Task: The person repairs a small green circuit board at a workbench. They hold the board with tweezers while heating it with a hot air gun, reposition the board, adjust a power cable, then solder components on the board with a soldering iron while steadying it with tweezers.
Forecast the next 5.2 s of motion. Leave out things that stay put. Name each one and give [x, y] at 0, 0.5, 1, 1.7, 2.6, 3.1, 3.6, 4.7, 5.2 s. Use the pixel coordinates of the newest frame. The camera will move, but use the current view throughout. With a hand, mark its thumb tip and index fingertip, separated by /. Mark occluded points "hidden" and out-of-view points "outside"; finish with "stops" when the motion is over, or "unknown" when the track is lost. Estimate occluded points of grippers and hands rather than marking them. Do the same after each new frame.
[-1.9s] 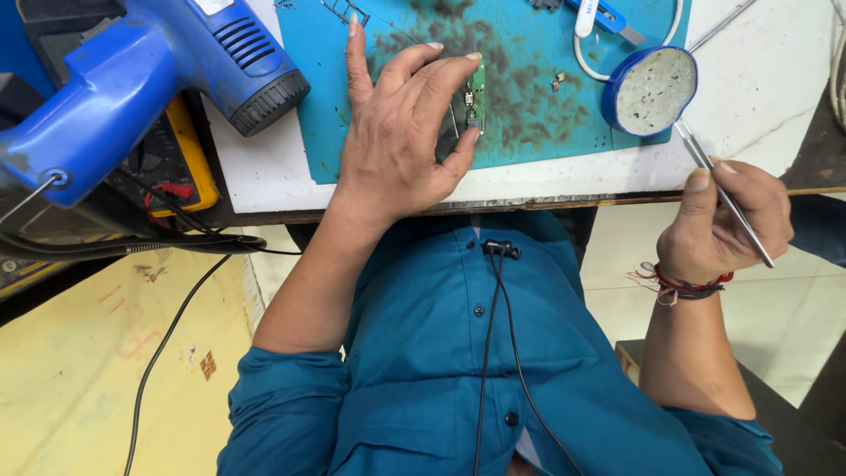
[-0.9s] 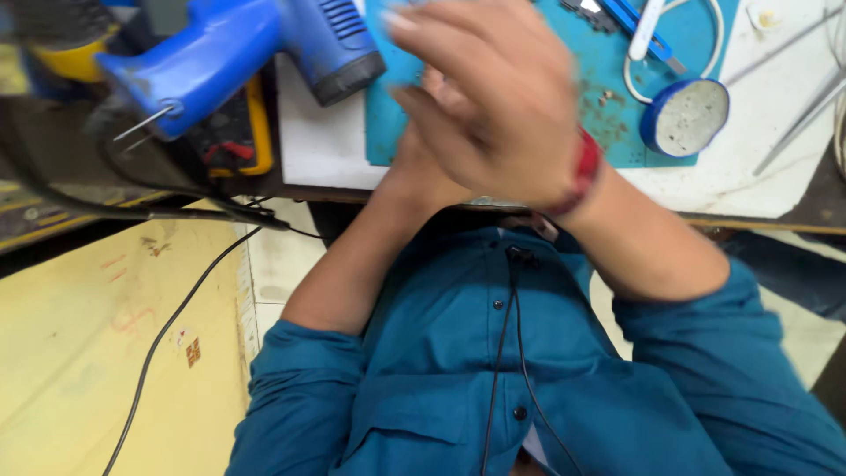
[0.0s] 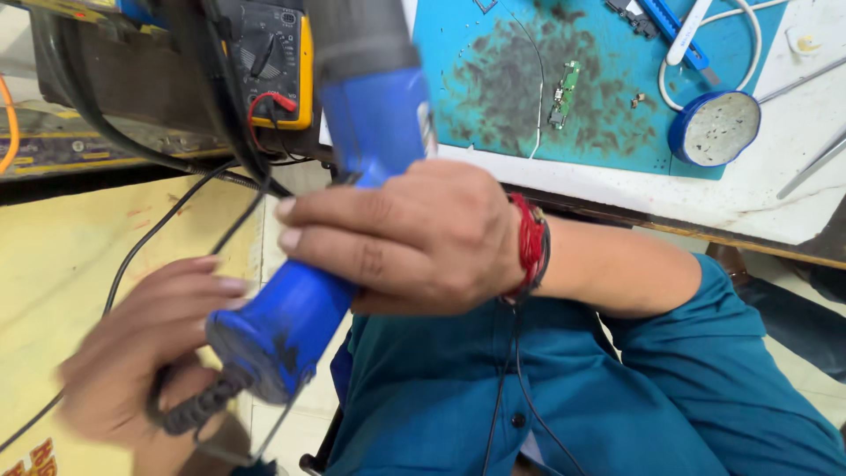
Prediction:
blue hot air gun: [357, 185] [377, 327] [294, 359] [269, 257] [185, 282] [145, 249] [259, 332] [291, 270] [296, 259]
thick black hose: [225, 106] [225, 106] [214, 200] [221, 236] [220, 210] [239, 165] [264, 153] [228, 171] [228, 171]
left hand: [218, 351]/[201, 305] [326, 203]/[310, 184] [232, 287]/[228, 265] [229, 327]/[236, 311] [165, 326]/[126, 301] [174, 317]/[132, 299] [212, 372]/[213, 346] [285, 303]/[277, 304] [287, 295]/[288, 297]
right hand: [338, 272]/[301, 223] [401, 398]/[350, 350] [344, 366]/[319, 336] [304, 275]/[278, 246] [277, 251]/[236, 194] [231, 192]/[235, 187] [273, 194]/[269, 136] [349, 195]/[337, 181] unknown

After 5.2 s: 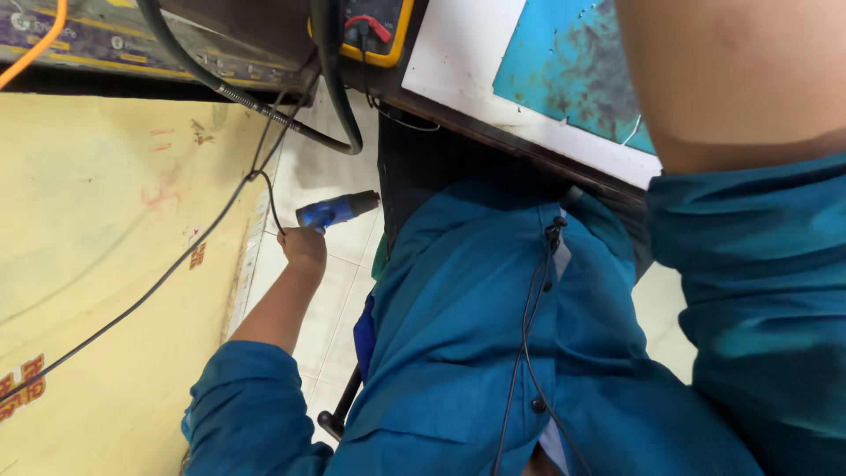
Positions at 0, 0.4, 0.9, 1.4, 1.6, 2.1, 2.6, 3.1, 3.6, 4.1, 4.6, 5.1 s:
blue hot air gun: [329, 212] [335, 225] [351, 232] [360, 192] stops
gray soldering iron: hidden hidden [521, 85] [467, 34] [450, 42] [386, 45] [384, 55] [258, 50] [45, 334] [225, 373] hidden hidden
left hand: [302, 248]/[302, 251] [317, 259]/[319, 259] [322, 256]/[322, 252] [342, 226]/[332, 221] [369, 231]/[355, 222] [284, 54]/[295, 51] [307, 48]/[314, 53] [292, 60]/[304, 69] outside/[33, 338] [219, 364]/[234, 346] [238, 288]/[257, 280] [212, 257]/[221, 248]

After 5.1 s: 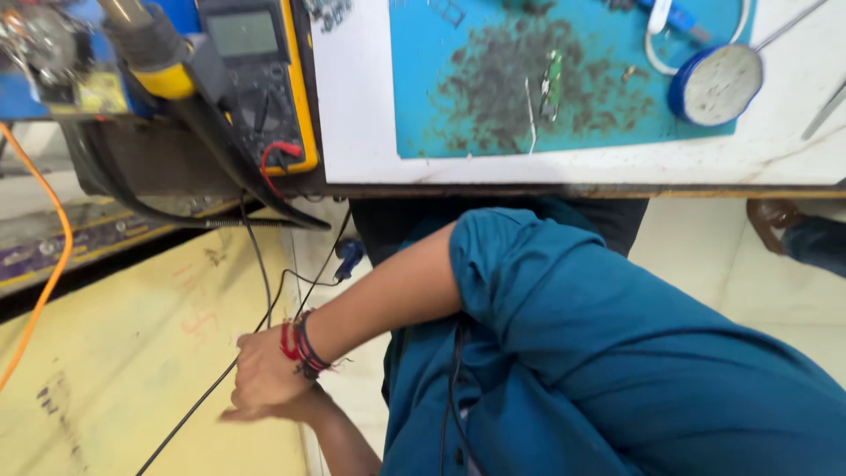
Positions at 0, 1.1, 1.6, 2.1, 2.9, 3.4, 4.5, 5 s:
metal tweezers: [826, 111] [826, 111] [826, 111] [826, 111] [826, 111] [826, 111] [603, 180] [461, 95]
gray soldering iron: hidden [448, 196] [730, 113] [664, 163] [678, 187] [792, 240] [712, 236] [649, 185]
left hand: [253, 358]/[258, 347] [445, 322]/[438, 297] [582, 178]/[572, 154] [541, 128]/[539, 101] [520, 61]/[522, 42] [721, 29]/[730, 7] [537, 175]/[564, 145] [526, 91]/[521, 80]
right hand: [238, 404]/[257, 394] [431, 249]/[427, 240] [752, 138]/[761, 109] [639, 150]/[644, 126] [641, 145]/[659, 135] outside [674, 174]/[723, 166] [593, 144]/[610, 136]

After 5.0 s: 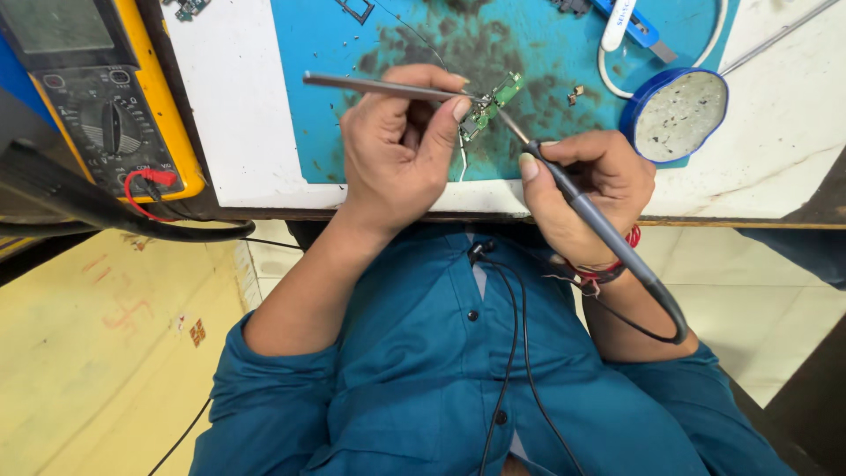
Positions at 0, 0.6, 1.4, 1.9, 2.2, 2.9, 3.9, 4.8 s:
metal tweezers: [390, 89] [413, 112] stops
left hand: [459, 102]/[454, 86] [469, 105]/[462, 99] stops
right hand: [536, 162]/[555, 154] [520, 159]/[541, 149] stops

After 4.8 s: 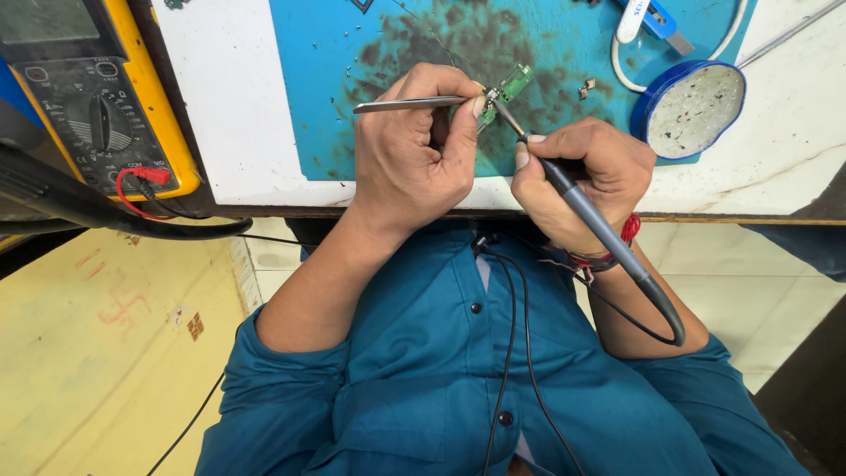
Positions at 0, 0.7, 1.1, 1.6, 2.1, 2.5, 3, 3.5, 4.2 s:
gray soldering iron: [583, 208] [582, 208] [594, 204] [602, 199] [613, 197] [629, 180] stops
right hand: [522, 153]/[543, 146] [523, 153]/[542, 145] [533, 140]/[551, 137] [534, 137]/[550, 139] [544, 133]/[562, 128] [555, 118]/[563, 121] [554, 119]/[561, 125] [548, 123]/[559, 126] [543, 124]/[557, 125]

